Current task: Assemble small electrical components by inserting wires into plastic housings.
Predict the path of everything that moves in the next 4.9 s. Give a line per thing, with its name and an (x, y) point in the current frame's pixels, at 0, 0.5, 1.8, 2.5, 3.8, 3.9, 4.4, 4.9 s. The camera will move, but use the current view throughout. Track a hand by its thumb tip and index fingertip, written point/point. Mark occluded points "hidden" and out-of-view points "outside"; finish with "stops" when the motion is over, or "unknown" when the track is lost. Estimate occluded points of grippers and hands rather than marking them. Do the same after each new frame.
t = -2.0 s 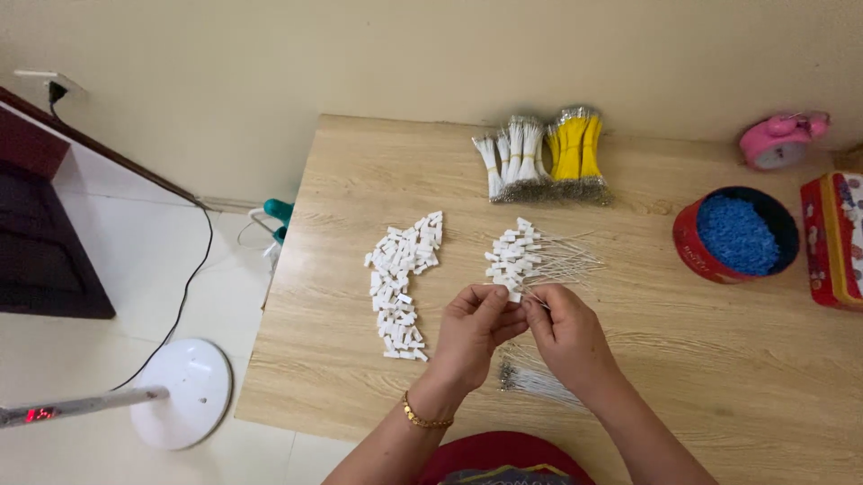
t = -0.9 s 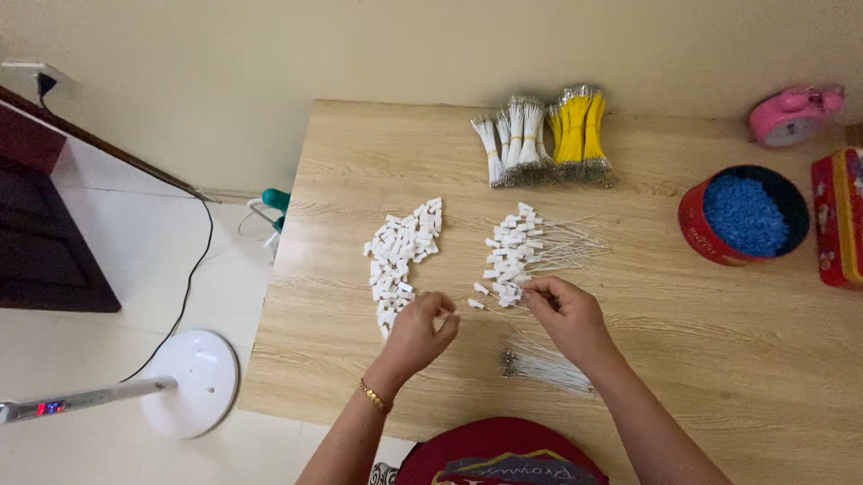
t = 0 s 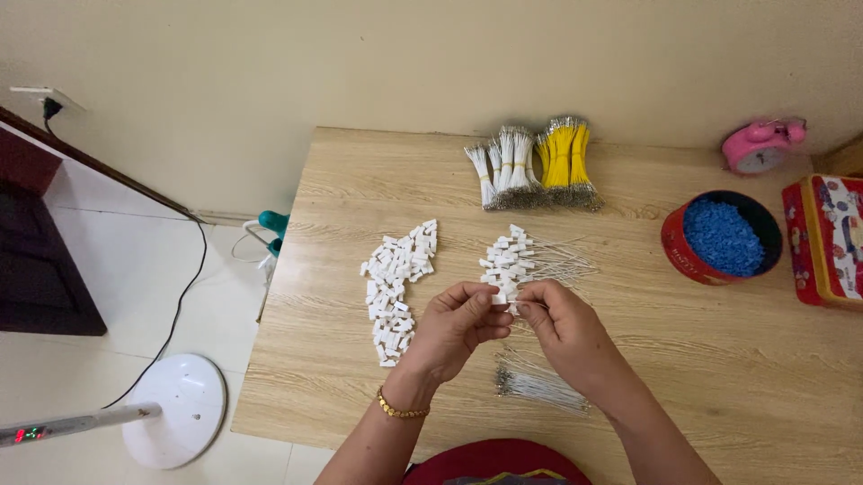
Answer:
small bunch of white wires: hidden hidden (515, 347) (515, 330) (518, 305) (523, 305) (545, 302) (542, 306)
left hand: (485, 296)/(493, 291) (488, 302)/(486, 307) (419, 340)/(411, 339) (502, 298)/(524, 295) (498, 309)/(499, 305) (497, 307)/(499, 303) (493, 302)/(495, 278) (495, 301)/(494, 276)
right hand: (525, 310)/(521, 303) (512, 312)/(511, 320) (526, 363)/(531, 363) (509, 342)/(504, 343) (521, 314)/(516, 329) (521, 313)/(519, 333) (527, 311)/(523, 306) (524, 315)/(525, 309)

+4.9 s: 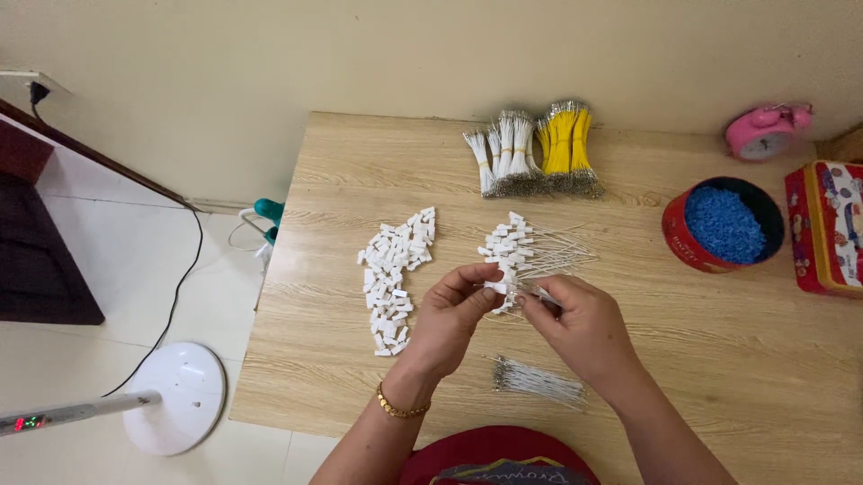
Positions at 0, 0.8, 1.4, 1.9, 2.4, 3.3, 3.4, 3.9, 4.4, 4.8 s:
white plastic housing: hidden hidden hidden (482, 288) (501, 295) (501, 289) (500, 289) (498, 300) hidden hidden
small bunch of white wires: (542, 296) (519, 302) (535, 286) (533, 291) (535, 284) (533, 296) (535, 296) (520, 302) (519, 304) (540, 277)
left hand: (494, 291)/(493, 266) (490, 301)/(492, 285) (409, 311)/(409, 309) (475, 288)/(481, 276) (489, 288)/(495, 287) (486, 284)/(490, 272) (485, 284)/(488, 274) (487, 299)/(487, 292) (445, 332)/(439, 313) (434, 333)/(430, 325)
right hand: (523, 306)/(525, 299) (511, 309)/(512, 312) (542, 294)/(531, 287) (512, 299)/(513, 292) (522, 296)/(516, 295) (515, 302)/(518, 299) (519, 300)/(516, 298) (511, 312)/(520, 317) (522, 315)/(514, 314) (538, 286)/(529, 270)

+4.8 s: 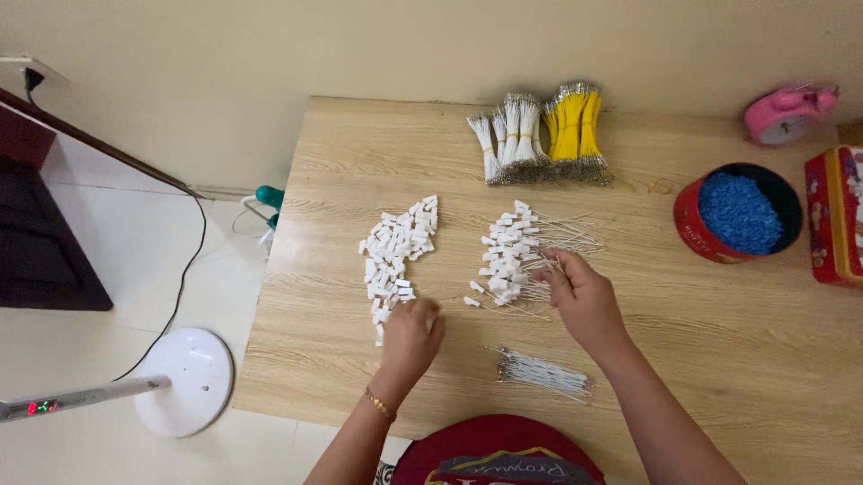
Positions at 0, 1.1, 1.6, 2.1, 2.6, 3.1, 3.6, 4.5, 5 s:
small bunch of white wires: (553, 264) (553, 283) (557, 286) (545, 286) (530, 287) (547, 272) (555, 277) (543, 292) (548, 288)
left hand: (444, 319)/(439, 311) (510, 280)/(515, 276) (509, 286)/(511, 272) (511, 291)/(512, 277) (500, 302)/(493, 277) (418, 300)/(419, 303) (443, 299)/(439, 293) (480, 261)/(487, 275) (490, 266)/(488, 283)
right hand: (551, 273)/(542, 256) (533, 293)/(533, 291) (533, 293)/(535, 292) (530, 291)/(532, 291) (528, 298)/(522, 302) (548, 283)/(539, 265) (537, 280)/(535, 269) (533, 298)/(525, 289) (534, 292)/(529, 289)

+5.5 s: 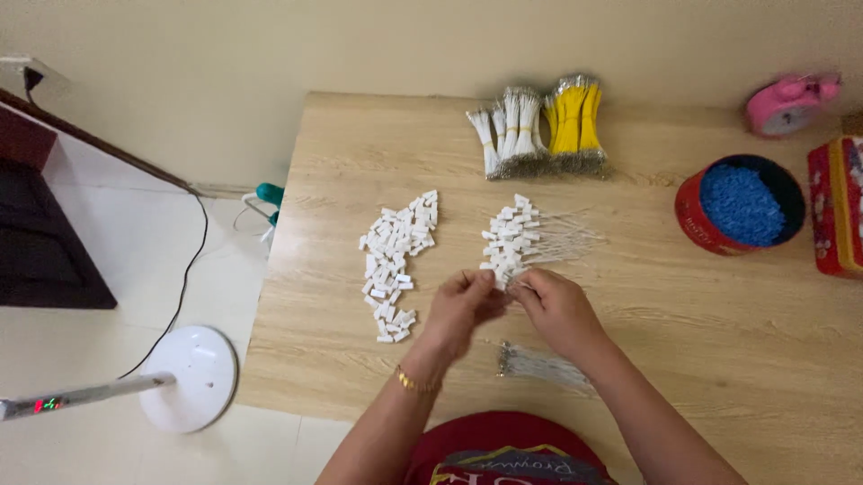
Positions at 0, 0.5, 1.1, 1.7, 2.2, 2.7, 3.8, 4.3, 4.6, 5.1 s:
white plastic housing: hidden (459, 298) (482, 275) (516, 276) (494, 264) (510, 275) hidden hidden hidden hidden
small bunch of white wires: (523, 287) (536, 270) (530, 281) (541, 279) (544, 286) (541, 286) (533, 283) (531, 276) stops
left hand: (489, 270)/(488, 280) (467, 318)/(455, 286) (484, 283)/(489, 263) (510, 279)/(512, 279) (485, 261)/(492, 250) (499, 268)/(496, 271) (428, 287)/(428, 276) (471, 282)/(472, 272) (501, 274)/(507, 272) (499, 272)/(504, 273)
right hand: (519, 291)/(516, 291) (537, 284)/(531, 266) (524, 285)/(516, 286) (529, 287)/(525, 280) (521, 294)/(527, 283) (527, 289)/(527, 285) (538, 292)/(528, 287) (530, 285)/(527, 281) (527, 289)/(519, 284) (535, 282)/(527, 280)

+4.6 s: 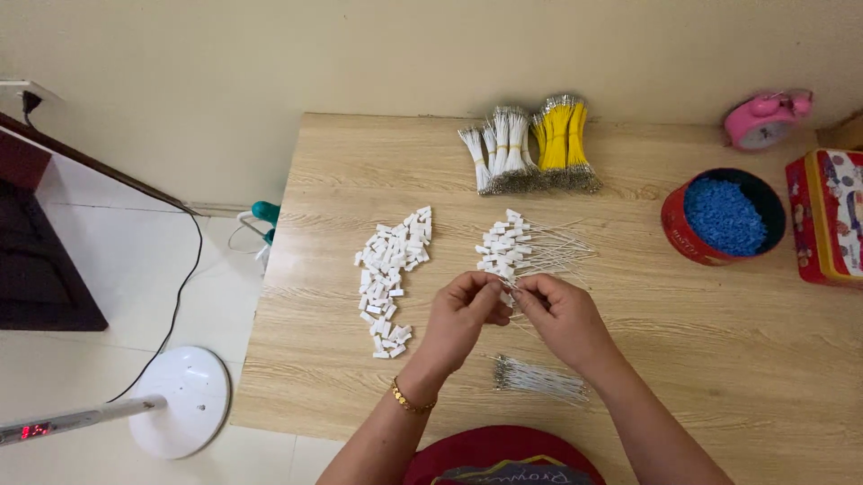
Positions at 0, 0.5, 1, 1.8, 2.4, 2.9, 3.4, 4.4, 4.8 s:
white plastic housing: (504, 295) (507, 295) (510, 296) (498, 285) (499, 288) (487, 303) (483, 320) hidden hidden
small bunch of white wires: (526, 292) (528, 286) (531, 282) (538, 290) (526, 292) (508, 305) (528, 276) (541, 295) (547, 293)
left hand: (494, 286)/(500, 283) (492, 284)/(497, 284) (494, 286)/(498, 285) (483, 278)/(486, 272) (483, 281)/(488, 280) (474, 297)/(477, 299) (415, 334)/(406, 325) (502, 289)/(507, 281) (503, 288)/(510, 284)
right hand: (520, 300)/(511, 295) (527, 293)/(519, 291) (528, 285)/(519, 285) (522, 299)/(520, 296) (514, 295)/(514, 302) (506, 309)/(500, 309) (528, 291)/(520, 277) (521, 302)/(518, 294) (526, 298)/(520, 290)

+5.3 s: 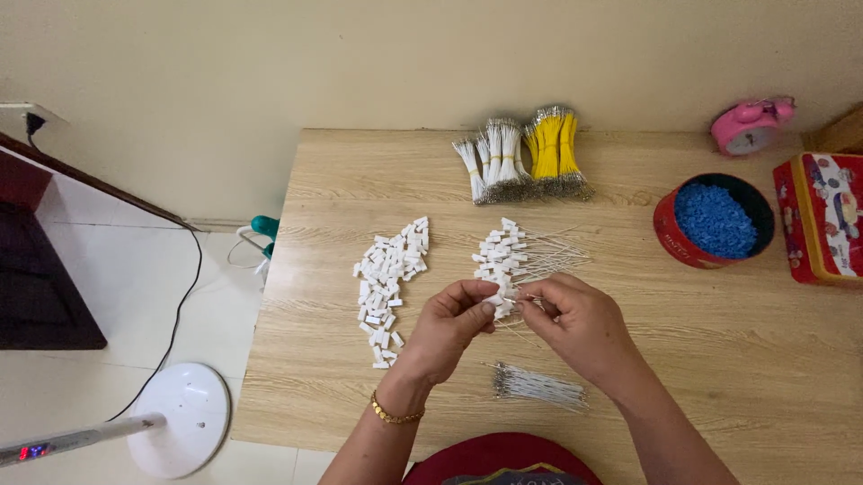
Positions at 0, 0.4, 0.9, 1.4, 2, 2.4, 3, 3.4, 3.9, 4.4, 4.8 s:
white plastic housing: (494, 300) (494, 301) (496, 298) (492, 301) (490, 300) (485, 307) (504, 328) (504, 328) (504, 328) hidden hidden
small bunch of white wires: (533, 300) (530, 299) (516, 297) (513, 301) (509, 304) (504, 309) (517, 288) (521, 296) (534, 303) (525, 301) (508, 306)
left hand: (495, 306)/(495, 286) (482, 300)/(491, 291) (484, 296)/(492, 288) (479, 298)/(487, 290) (477, 299)/(482, 293) (475, 306)/(480, 299) (440, 349)/(431, 342) (483, 297)/(488, 284) (490, 298)/(494, 283) (488, 298)/(493, 288) (481, 306)/(486, 297)
right hand: (523, 311)/(521, 303) (523, 306)/(516, 305) (515, 303)/(514, 307) (506, 303)/(504, 307) (506, 307)/(502, 308) (500, 312)/(500, 319) (525, 304)/(514, 288) (511, 305)/(508, 296) (516, 306)/(517, 299) (517, 306)/(513, 304) (509, 312)/(505, 312)

